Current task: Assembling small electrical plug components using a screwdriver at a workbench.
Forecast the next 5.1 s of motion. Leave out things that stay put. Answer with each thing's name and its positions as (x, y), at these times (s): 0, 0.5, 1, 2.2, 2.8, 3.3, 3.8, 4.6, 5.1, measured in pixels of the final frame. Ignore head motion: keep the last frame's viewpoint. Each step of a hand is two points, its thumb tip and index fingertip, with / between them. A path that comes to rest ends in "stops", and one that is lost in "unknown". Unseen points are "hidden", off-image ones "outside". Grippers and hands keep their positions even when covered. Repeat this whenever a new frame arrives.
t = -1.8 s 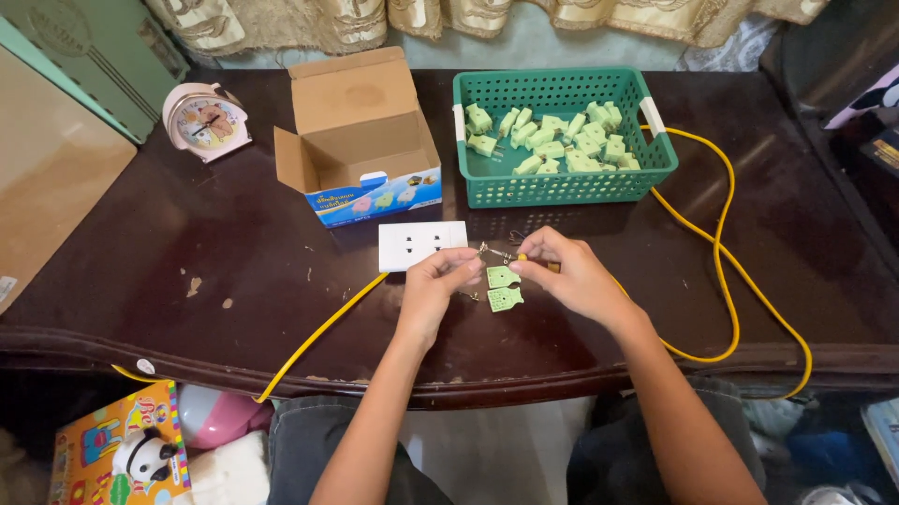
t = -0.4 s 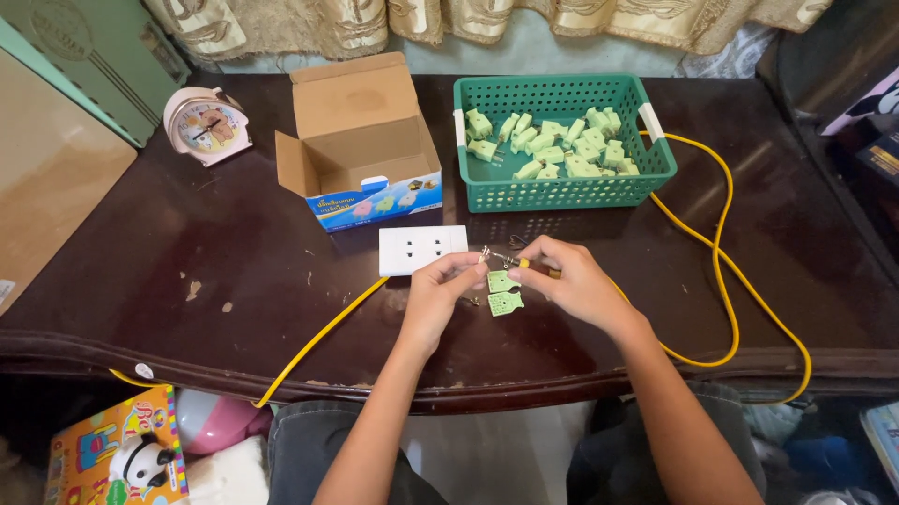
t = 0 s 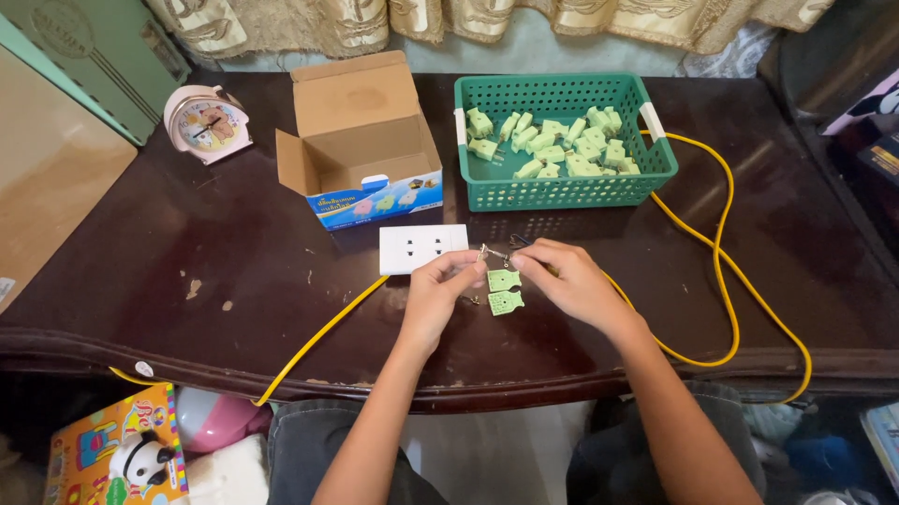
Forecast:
red and yellow screwdriver: (511, 260) (527, 272) (528, 262) (529, 269) (526, 260) (506, 261) (527, 271) (525, 274) (529, 279)
right hand: (517, 260)/(510, 267) (507, 294)/(516, 253) (520, 274)/(522, 271) (518, 285)/(532, 268) (518, 266)/(516, 266) (515, 259)/(506, 258) (515, 286)/(529, 270) (521, 255)/(539, 298) (520, 256)/(526, 299)

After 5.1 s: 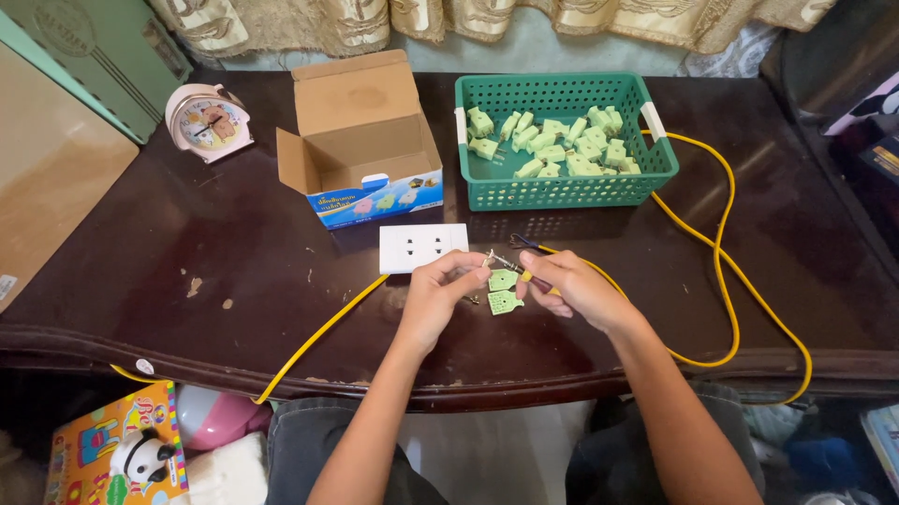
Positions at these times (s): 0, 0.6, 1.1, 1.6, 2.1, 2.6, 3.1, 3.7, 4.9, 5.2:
red and yellow screwdriver: (530, 278) (513, 274) (509, 268) (530, 262) (530, 262) (530, 263) (529, 263) (525, 264) (510, 277) (508, 276)
metal plug prong: (487, 258) (489, 257) (488, 257) (490, 271) (495, 294) (496, 297) hidden hidden (487, 290) (487, 290)
metal plug prong: (472, 300) hidden hidden hidden hidden hidden hidden hidden (459, 258) (463, 255)
left hand: (488, 273)/(489, 260) (494, 268)/(501, 266) (486, 268)/(491, 258) (487, 276)/(488, 269) (492, 300)/(486, 301) (491, 298)/(487, 301) (503, 315)/(497, 301) (503, 309)/(500, 300) (449, 264)/(451, 262) (458, 263)/(458, 250)
right hand: (521, 255)/(527, 298) (511, 257)/(515, 289) (511, 256)/(513, 290) (526, 239)/(527, 276) (526, 240)/(526, 277) (527, 240)/(524, 275) (526, 242)/(524, 276) (521, 246)/(527, 280) (499, 291)/(506, 275) (499, 290)/(503, 274)

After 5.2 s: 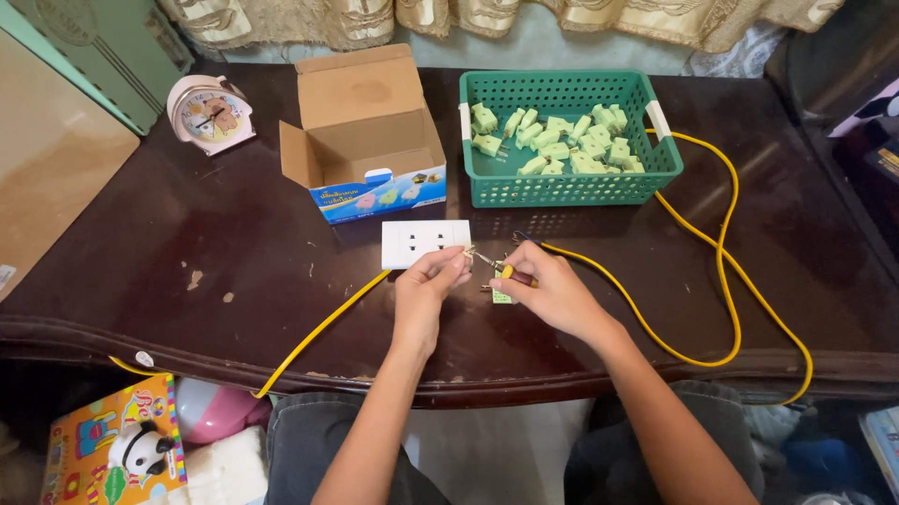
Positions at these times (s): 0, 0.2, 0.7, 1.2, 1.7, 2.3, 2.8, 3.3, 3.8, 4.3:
red and yellow screwdriver: (511, 274) (510, 274) (511, 273) (513, 264) (525, 268) (524, 268) (519, 267) (531, 273) (528, 271) (512, 262)
metal plug prong: (466, 252) (470, 254) (469, 250) (471, 250) (481, 257) stops
left hand: (461, 261)/(461, 247) (465, 260)/(466, 249) (464, 258)/(465, 249) (468, 261)/(469, 252) (480, 269)/(481, 260) stops
right hand: (502, 288)/(505, 272) (501, 287)/(503, 271) (501, 285)/(502, 271) (504, 273)/(498, 268) (514, 279)/(504, 249) (518, 281)/(516, 275) (524, 264)/(534, 292) (515, 291)/(516, 251) (516, 286)/(521, 274) (516, 264)/(508, 269)

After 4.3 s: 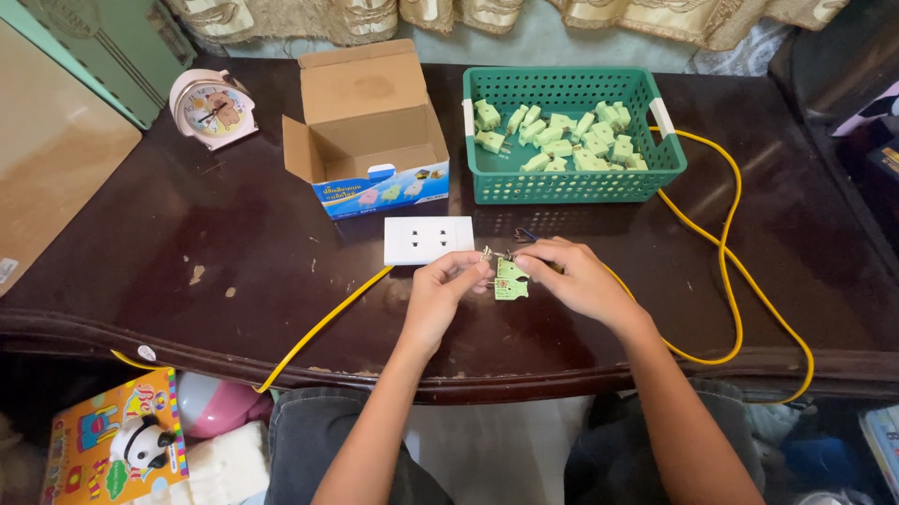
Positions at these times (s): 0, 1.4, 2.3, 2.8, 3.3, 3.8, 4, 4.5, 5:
red and yellow screwdriver: (515, 258) (527, 261) (531, 274) (523, 265) (532, 271) (531, 276) (532, 273) (521, 266) (531, 275)
right hand: (519, 260)/(511, 266) (523, 270)/(523, 272) (518, 291)/(524, 264) (522, 270)/(519, 273) (531, 256)/(531, 282) (512, 293)/(528, 268) (519, 288)/(528, 279) (528, 262)/(539, 287) (516, 294)/(528, 277)

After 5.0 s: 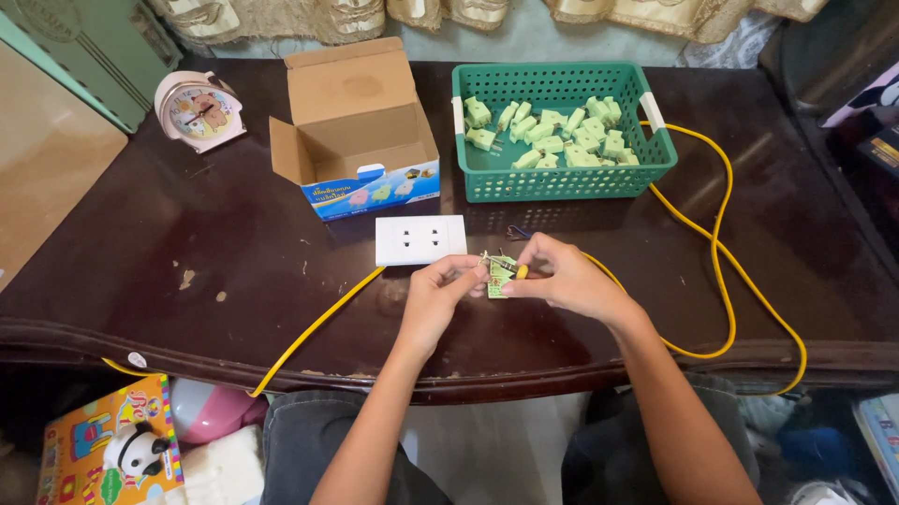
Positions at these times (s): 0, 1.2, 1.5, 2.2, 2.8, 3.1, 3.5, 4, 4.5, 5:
red and yellow screwdriver: (524, 272) (522, 267) (522, 268) (520, 267) (516, 264) (540, 253) (540, 258) (541, 254) hidden hidden
metal plug prong: (485, 258) (481, 254) (478, 254) (477, 255) (474, 249) (491, 281) (492, 285) (496, 287) hidden hidden
left hand: (482, 272)/(485, 265) (481, 267)/(484, 259) (479, 266)/(481, 257) (477, 267)/(479, 259) (472, 262)/(475, 250) (491, 288)/(494, 277) (486, 291)/(491, 292) (485, 291)/(488, 299) (497, 298)/(493, 297) (495, 302)/(489, 298)
right hand: (509, 292)/(520, 274) (510, 281)/(513, 276) (507, 283)/(516, 271) (509, 280)/(513, 283) (500, 276)/(506, 272) (531, 265)/(541, 256) (536, 269)/(541, 252) (539, 265)/(547, 247) (508, 270)/(509, 254) (513, 287)/(519, 277)

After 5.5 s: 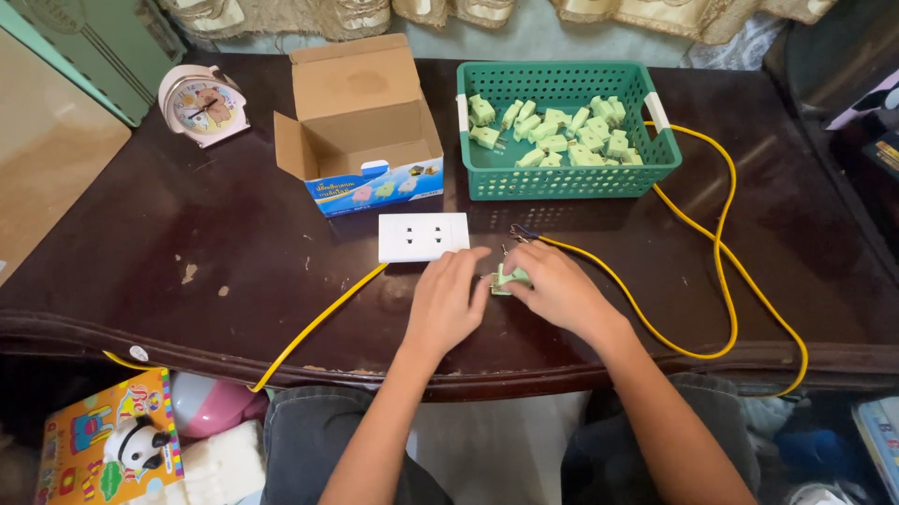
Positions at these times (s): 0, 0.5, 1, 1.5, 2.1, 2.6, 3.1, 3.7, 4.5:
metal plug prong: hidden (485, 277) (505, 247) (529, 211) (515, 220) (487, 234) (484, 236) (487, 235) (473, 214)
metal plug prong: hidden (485, 285) (533, 209) (525, 213) (509, 221) (479, 239) (474, 239) (476, 238) (469, 215)
light green plug shell half: (504, 288) (500, 288) (537, 228) (529, 238) (514, 247) (494, 261) (489, 262) (490, 259) (468, 233)
light green plug shell half: (511, 276) (501, 283) (541, 225) (531, 235) (515, 244) (494, 258) (490, 261) (492, 256) (473, 231)
left hand: (488, 279)/(488, 254) (471, 268)/(478, 250) (504, 276)/(500, 255) (508, 283)/(496, 271) (502, 271)/(490, 276) (496, 259)/(481, 256) (488, 257)/(481, 252) (498, 266)/(486, 250) (475, 247)/(473, 234)
right hand: (507, 291)/(514, 278) (498, 301)/(507, 287) (536, 232)/(550, 216) (535, 228)/(541, 221) (520, 232)/(519, 225) (502, 247)/(493, 239) (495, 250)/(485, 241) (501, 248)/(489, 240) (481, 269)/(476, 235)

